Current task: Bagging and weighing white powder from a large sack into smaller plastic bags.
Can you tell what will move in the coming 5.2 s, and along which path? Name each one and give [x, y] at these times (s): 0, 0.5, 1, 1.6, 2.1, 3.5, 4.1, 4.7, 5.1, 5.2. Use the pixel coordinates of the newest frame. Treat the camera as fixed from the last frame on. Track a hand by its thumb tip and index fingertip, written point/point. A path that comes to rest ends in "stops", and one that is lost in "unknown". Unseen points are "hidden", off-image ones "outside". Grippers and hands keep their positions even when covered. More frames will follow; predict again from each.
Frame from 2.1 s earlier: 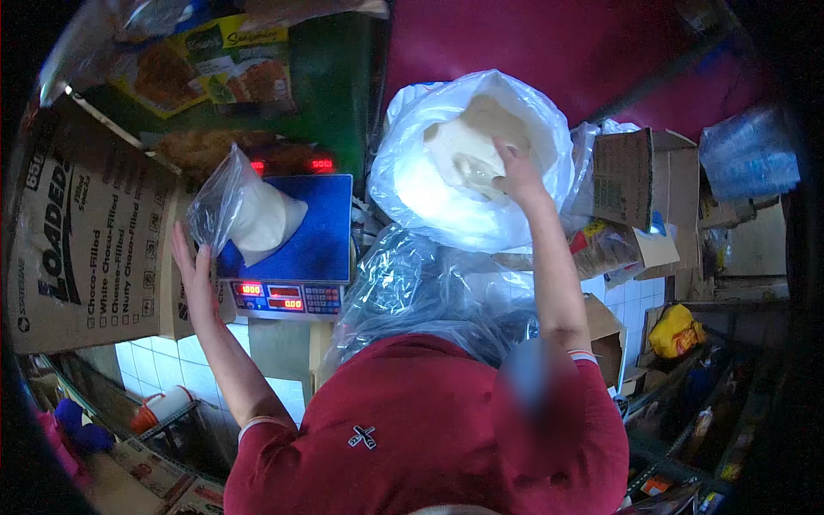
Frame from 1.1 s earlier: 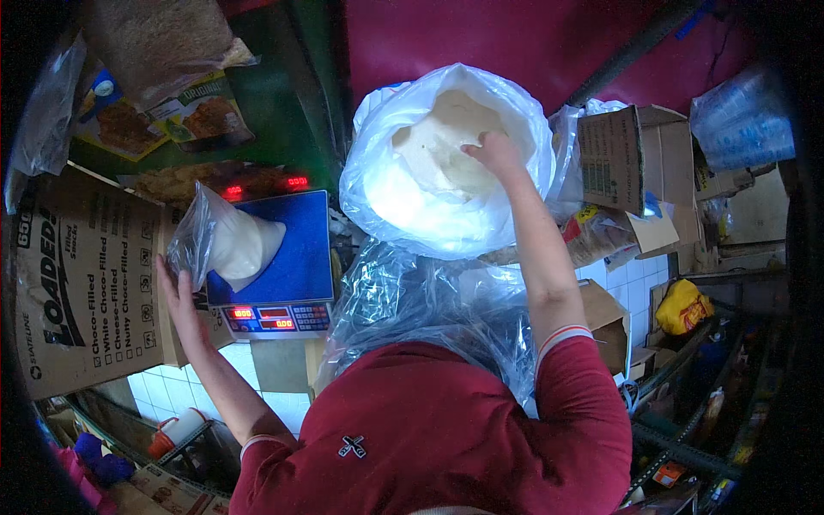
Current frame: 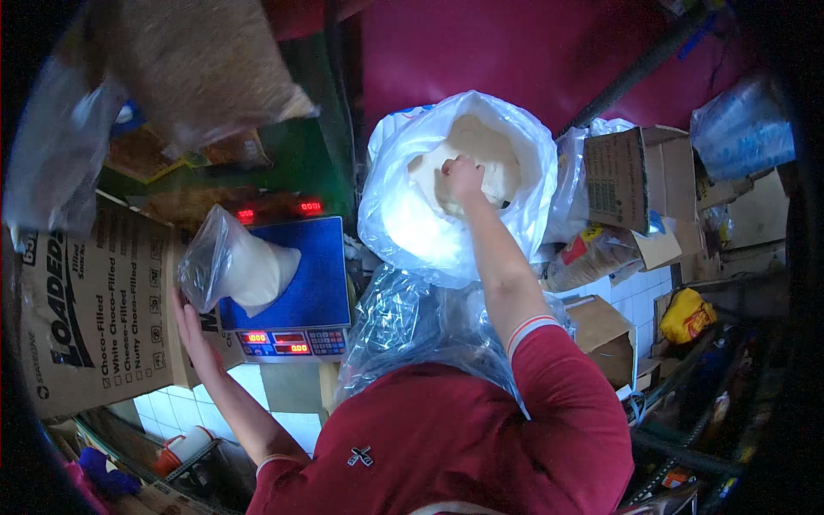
small clear plastic bag of white powder: [250, 270] [250, 270] [250, 270] [250, 270] [250, 270] [250, 270] [245, 284] [247, 298] [250, 291] [253, 285]
left hand: [185, 304]/[174, 288] [188, 300]/[177, 283] [188, 294]/[178, 280] [178, 283]/[168, 263] [179, 267]/[168, 253] [236, 320]/[195, 281] [220, 265]/[222, 262] [220, 275]/[219, 268] [211, 297]/[195, 273] [224, 304]/[203, 276]
right hand: [446, 174]/[445, 175] [438, 169]/[439, 170] [440, 170]/[440, 169] [600, 271]/[602, 269] [566, 382]/[564, 383] [270, 226]/[284, 175] [222, 221]/[228, 215] [235, 277]/[231, 258] [230, 267]/[234, 258] [233, 263]/[235, 255]

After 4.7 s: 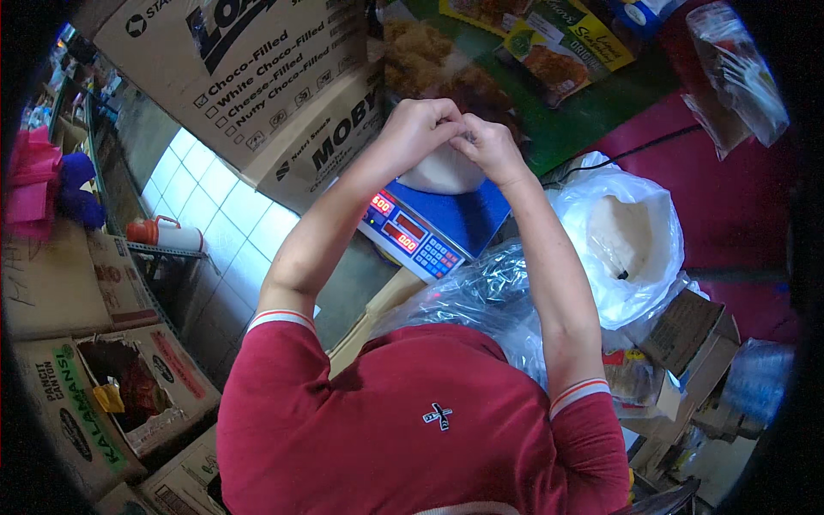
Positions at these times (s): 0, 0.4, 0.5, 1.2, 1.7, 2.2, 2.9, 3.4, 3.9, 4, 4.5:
small clear plastic bag of white powder: [445, 165] [450, 163] [455, 162] [459, 157] [462, 155] [461, 155] [456, 165] [456, 165] [455, 161] [455, 161] [459, 167]
left hand: [458, 128]/[457, 124] [422, 134]/[423, 106] [419, 150]/[419, 115] [429, 162]/[426, 121] [437, 153]/[432, 109] [460, 123]/[461, 118] [447, 121]/[452, 120] [451, 134]/[458, 134] [458, 136]/[463, 123] [456, 135]/[462, 120] [463, 135]/[468, 126]
right hand: [449, 142]/[457, 127] [457, 132]/[466, 129] [460, 132]/[466, 129] [458, 138]/[468, 105] [472, 134]/[498, 75] [467, 115]/[468, 116] [454, 128]/[461, 125] [461, 151]/[475, 99] [461, 161]/[476, 100] [461, 160]/[477, 98] [459, 160]/[476, 114]

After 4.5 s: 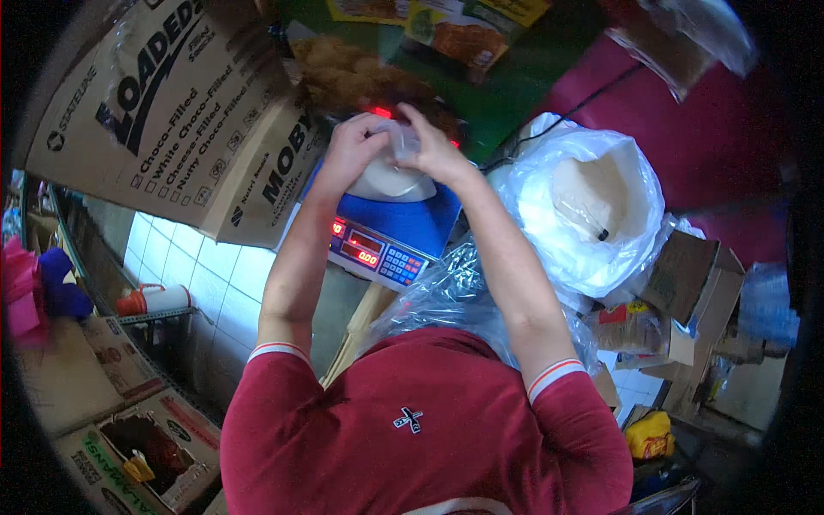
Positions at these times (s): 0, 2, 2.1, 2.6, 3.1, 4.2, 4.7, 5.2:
small clear plastic bag of white powder: [394, 171] [509, 291] [507, 288] [495, 305] [493, 284] [490, 276] [501, 280] [500, 279]
left hand: [388, 138]/[392, 126] [501, 306]/[530, 267] [501, 307]/[533, 276] [479, 328]/[495, 335] [506, 272]/[516, 258] [500, 265]/[509, 254] [519, 276]/[525, 266] [514, 274]/[525, 257]
right hand: [392, 164]/[400, 111] [440, 305]/[445, 296] [444, 314]/[443, 303] [437, 338]/[428, 331] [506, 255]/[500, 245] [487, 256]/[484, 247] [544, 246]/[541, 244] [548, 253]/[545, 253]

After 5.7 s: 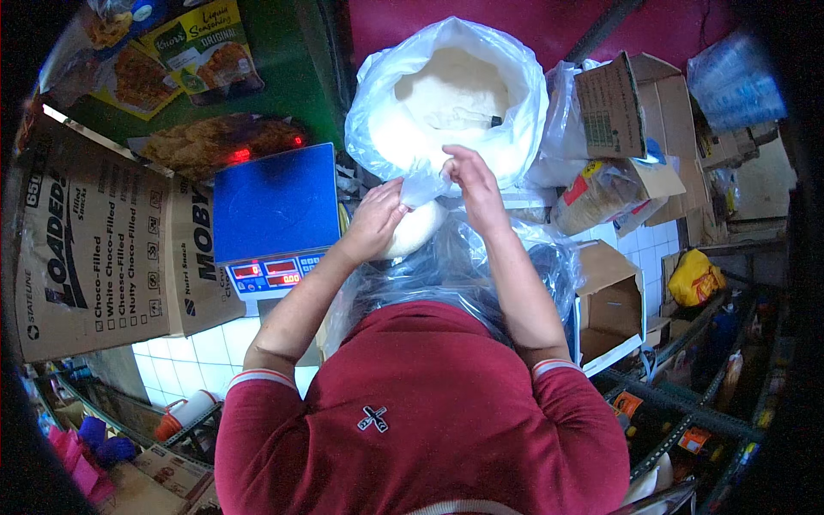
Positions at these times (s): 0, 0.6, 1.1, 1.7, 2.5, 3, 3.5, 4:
left hand: [406, 211]/[410, 196] [408, 206]/[409, 191] [413, 214]/[416, 199] [417, 217]/[419, 210] [410, 206]/[410, 206] [403, 215]/[403, 214] [411, 215]/[407, 214] [424, 243]/[424, 237]
right hand: [446, 173]/[438, 158] [439, 217]/[447, 195] [432, 213]/[428, 205] [441, 216]/[432, 203] [383, 238]/[372, 244] [375, 236]/[364, 242] [368, 208]/[355, 203] [454, 207]/[452, 214]

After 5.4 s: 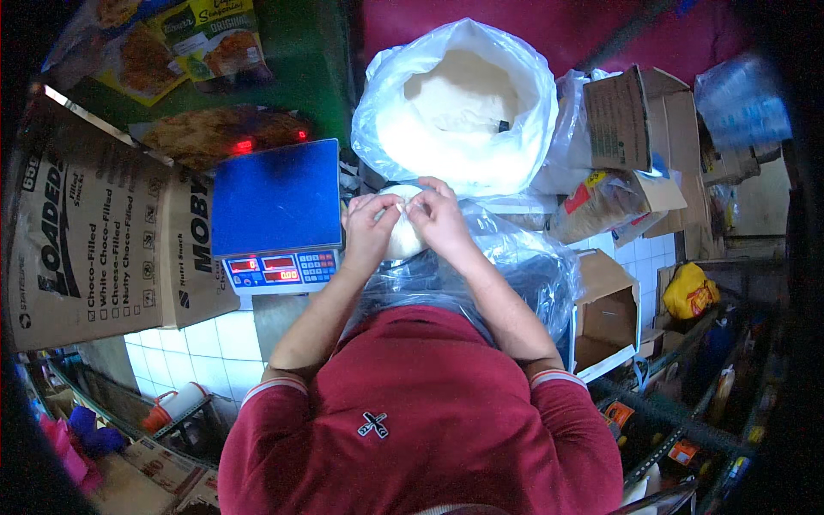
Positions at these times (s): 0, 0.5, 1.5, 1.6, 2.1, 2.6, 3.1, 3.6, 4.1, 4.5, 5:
small clear plastic bag of white powder: [399, 224] [399, 225] [405, 228] [405, 227] [405, 227] [409, 229] [406, 229] [429, 257] [460, 238] [495, 215] [537, 263]
left hand: [398, 210]/[397, 205] [393, 215]/[397, 208] [402, 212]/[405, 211] [403, 213]/[405, 211] [401, 211]/[402, 205] [413, 224]/[412, 216] [386, 204]/[388, 189] [456, 297]/[460, 250] [447, 238]/[444, 207] [487, 235]/[474, 177] [549, 256]/[546, 222]
right hand: [411, 209]/[412, 206] [403, 224]/[405, 217] [412, 219]/[413, 214] [412, 218]/[415, 212] [409, 217]/[413, 213] [421, 206]/[422, 202] [466, 232]/[460, 224] [488, 243]/[446, 236] [514, 197]/[475, 189] [502, 262]/[523, 217] [524, 294]/[560, 269]

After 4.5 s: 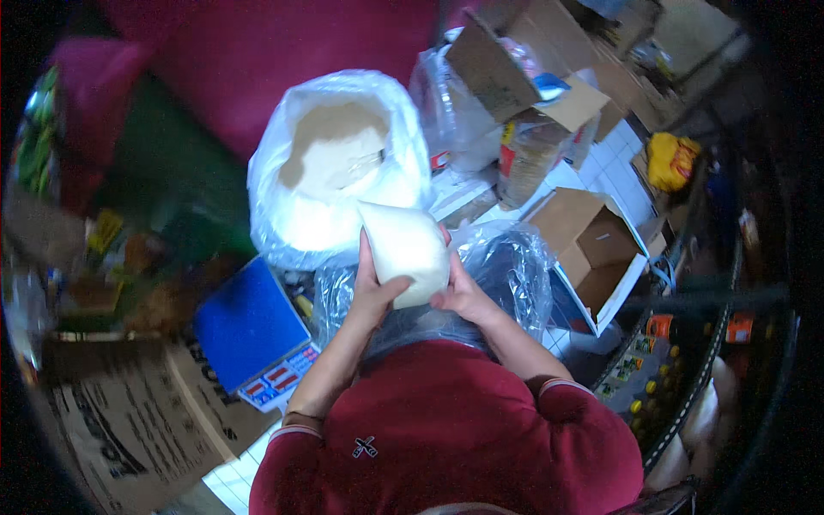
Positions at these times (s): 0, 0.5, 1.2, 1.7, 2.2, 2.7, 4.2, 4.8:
small clear plastic bag of white powder: [407, 252] [473, 268] [664, 431] [669, 495] [683, 490] [676, 500] hidden hidden
left hand: [404, 279]/[374, 227] [472, 263]/[465, 221] [465, 238]/[469, 227] [451, 243]/[452, 234] [449, 247]/[450, 238] [450, 249]/[451, 242] [436, 258]/[438, 248] [425, 275]/[423, 257]
right hand: [432, 294]/[440, 231] [475, 305]/[504, 254] [651, 475]/[665, 427] outside/[672, 500] [682, 505]/[683, 500] [682, 514]/[682, 505] [685, 468]/[685, 472] [568, 296]/[583, 283]

